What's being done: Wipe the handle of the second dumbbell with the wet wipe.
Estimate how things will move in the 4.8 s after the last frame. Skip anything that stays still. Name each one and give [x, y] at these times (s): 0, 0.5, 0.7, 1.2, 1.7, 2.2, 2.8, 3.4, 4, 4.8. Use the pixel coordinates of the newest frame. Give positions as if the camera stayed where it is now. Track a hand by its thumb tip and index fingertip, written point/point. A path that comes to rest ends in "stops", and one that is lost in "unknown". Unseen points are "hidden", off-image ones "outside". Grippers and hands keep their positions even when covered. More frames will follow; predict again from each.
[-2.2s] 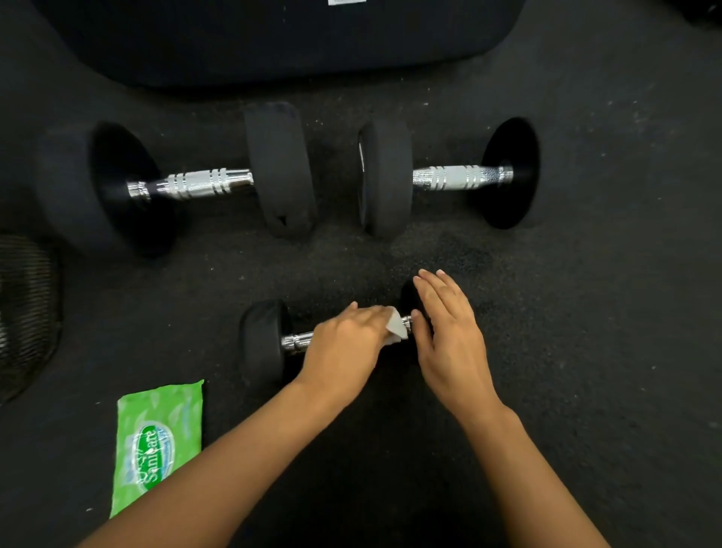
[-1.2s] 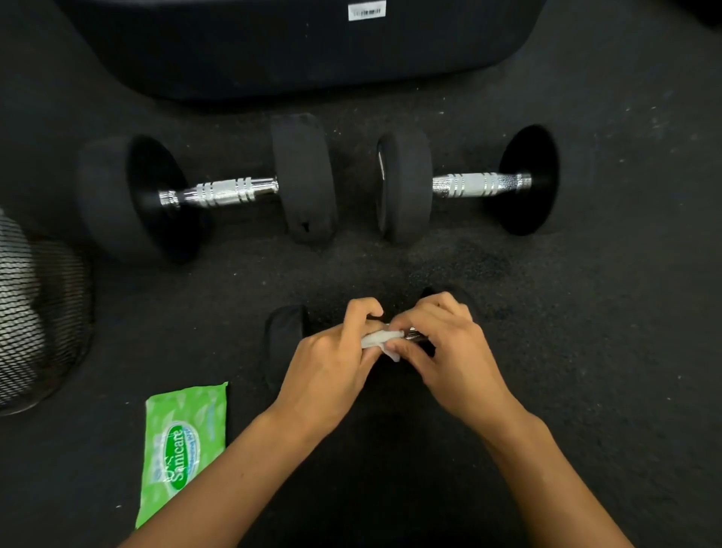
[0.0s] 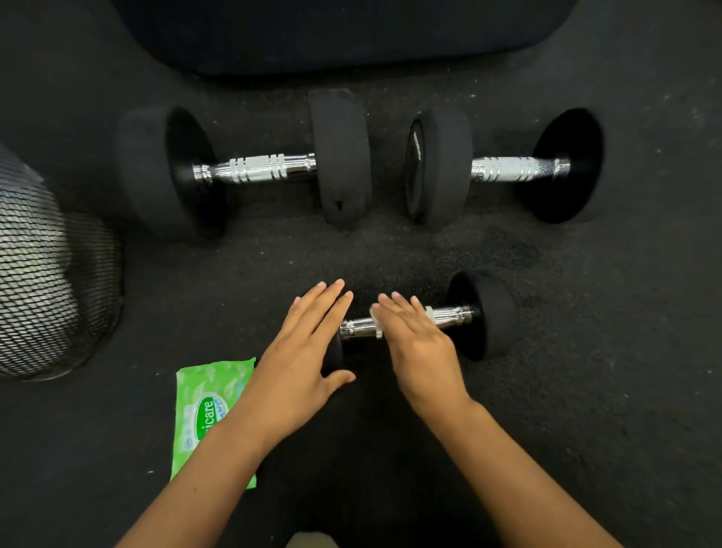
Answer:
white wet wipe: [380, 325] hidden hidden hidden [363, 330] [353, 335] [374, 329] [355, 327] stops
right hand: [392, 334]/[380, 305] [374, 347]/[359, 319] [355, 353]/[347, 316] [360, 336]/[355, 311] [365, 327]/[359, 308] [361, 338]/[352, 315] [387, 322]/[372, 303] [361, 323]/[352, 306] [356, 327]/[352, 309] [365, 326]/[352, 307]

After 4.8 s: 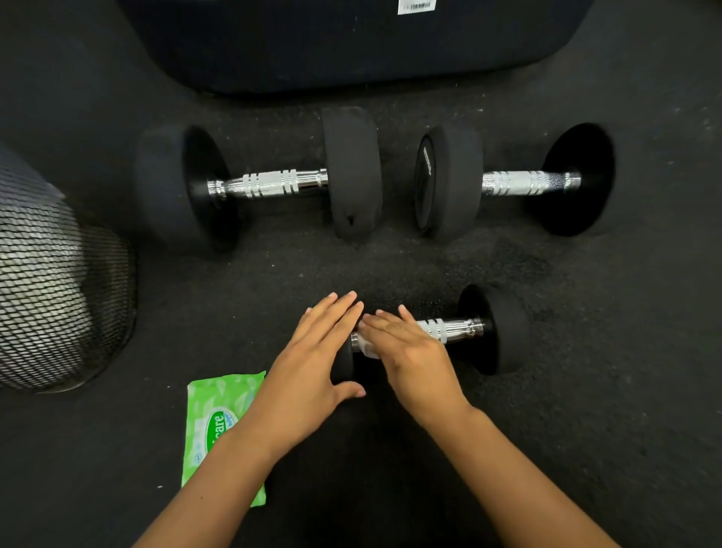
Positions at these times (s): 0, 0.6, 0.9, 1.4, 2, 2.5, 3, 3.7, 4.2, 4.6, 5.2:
white wet wipe: [369, 345] [369, 343] [389, 343] [371, 340] [376, 342] [418, 344] [427, 334] [456, 329] [460, 318] [464, 332] [460, 319]
left hand: [366, 389]/[363, 297] [368, 385]/[364, 295] [368, 383]/[365, 293] [368, 385]/[364, 295] [368, 385]/[364, 295] [399, 361]/[398, 294] [404, 374]/[419, 339] [439, 353]/[456, 316] [462, 305]/[463, 314] [444, 341]/[458, 322] [459, 312]/[459, 312]
right hand: [376, 340]/[362, 321] [376, 340]/[363, 321] [396, 343]/[379, 320] [376, 342]/[365, 324] [379, 340]/[369, 320] [420, 353]/[413, 333] [481, 316]/[488, 276] stops

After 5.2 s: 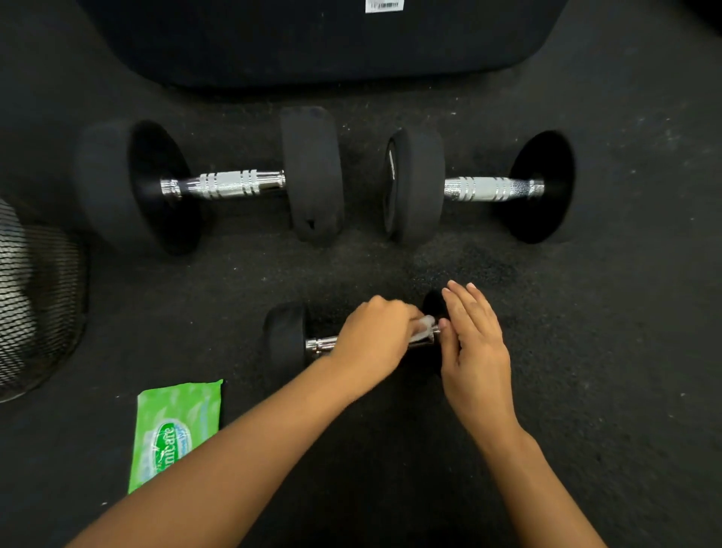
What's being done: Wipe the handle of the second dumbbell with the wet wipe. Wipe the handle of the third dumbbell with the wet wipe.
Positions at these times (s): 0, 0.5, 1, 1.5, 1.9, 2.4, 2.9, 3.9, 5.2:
white wet wipe: [422, 327] [431, 333] [430, 330] [419, 326] [407, 335] [385, 332] [385, 339] [400, 293] [444, 178]
left hand: [421, 319]/[422, 319] [423, 342]/[430, 329] [418, 338]/[427, 325] [417, 319]/[414, 324] [386, 362]/[401, 327] [357, 373]/[371, 328] [350, 387]/[375, 336] [391, 326]/[407, 247] [456, 223]/[445, 138]
right hand: [441, 320]/[446, 286] [443, 318]/[445, 285] [442, 314]/[445, 283] [442, 314]/[444, 282] [441, 318]/[444, 285] [440, 315]/[443, 283] [440, 314]/[442, 282] [403, 296]/[396, 285] [450, 174]/[441, 182]

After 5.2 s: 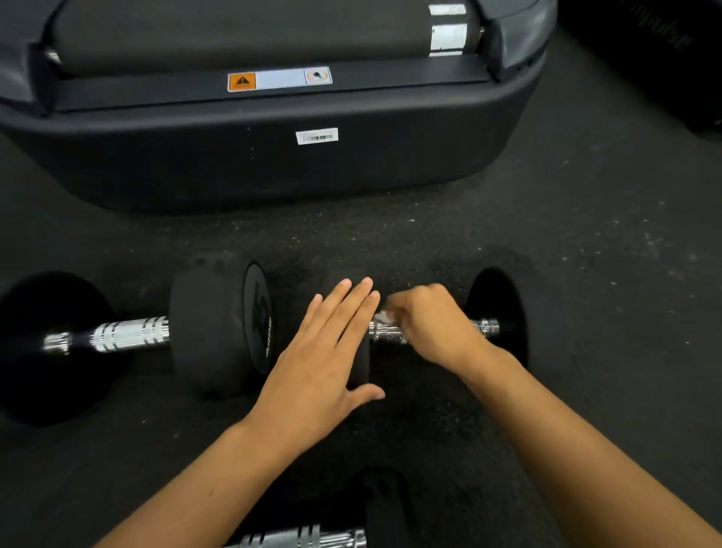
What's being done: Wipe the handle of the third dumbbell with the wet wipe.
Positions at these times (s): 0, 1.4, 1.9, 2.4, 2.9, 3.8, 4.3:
white wet wipe: [386, 316] [382, 337] [376, 332] [403, 320] [384, 322] [375, 330] [388, 334]
right hand: [392, 312]/[384, 319] [395, 350]/[384, 326] [390, 347]/[379, 322] [412, 318]/[407, 320] [387, 314]/[369, 306] [383, 340]/[376, 319] [406, 343]/[392, 318]

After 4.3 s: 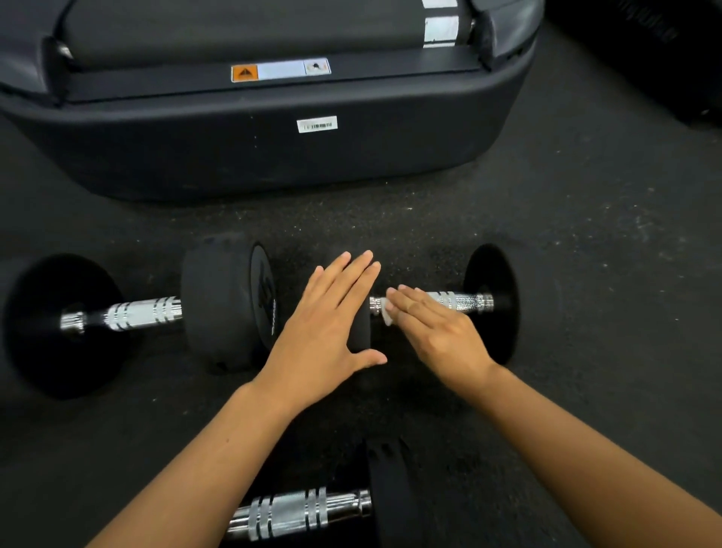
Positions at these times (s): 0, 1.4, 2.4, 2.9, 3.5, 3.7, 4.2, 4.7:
white wet wipe: [388, 312] [388, 292] [382, 315] [399, 291] [394, 291] [392, 290] [394, 313] [375, 294]
right hand: [405, 320]/[391, 295] [395, 283]/[386, 293] [399, 326]/[384, 304] [403, 283]/[394, 287] [399, 279]/[390, 290] [394, 280]/[387, 287] [415, 322]/[396, 301] [379, 296]/[383, 300]

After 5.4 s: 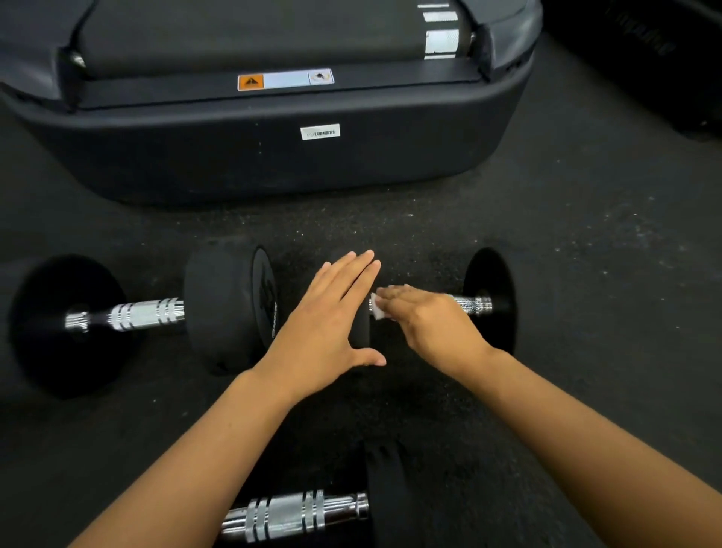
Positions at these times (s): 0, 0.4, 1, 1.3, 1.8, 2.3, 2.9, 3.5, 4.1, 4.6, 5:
white wet wipe: [378, 306] [374, 301] [401, 292] [399, 294] [387, 312] [384, 308] [444, 293] [438, 311] [447, 309] [450, 310] [450, 301]
left hand: [393, 358]/[383, 251] [393, 354]/[383, 248] [392, 359]/[381, 251] [391, 362]/[380, 252] [392, 359]/[383, 249] [393, 354]/[381, 247] [440, 303]/[432, 290] [406, 334]/[428, 293] [427, 322]/[439, 296] [434, 321]/[445, 303] [439, 305]/[451, 297]
right hand: [396, 318]/[378, 301] [386, 308]/[374, 294] [404, 285]/[395, 289] [404, 286]/[399, 290] [412, 320]/[393, 303] [410, 323]/[391, 300] [451, 297]/[452, 295] [506, 287]/[505, 254] stops

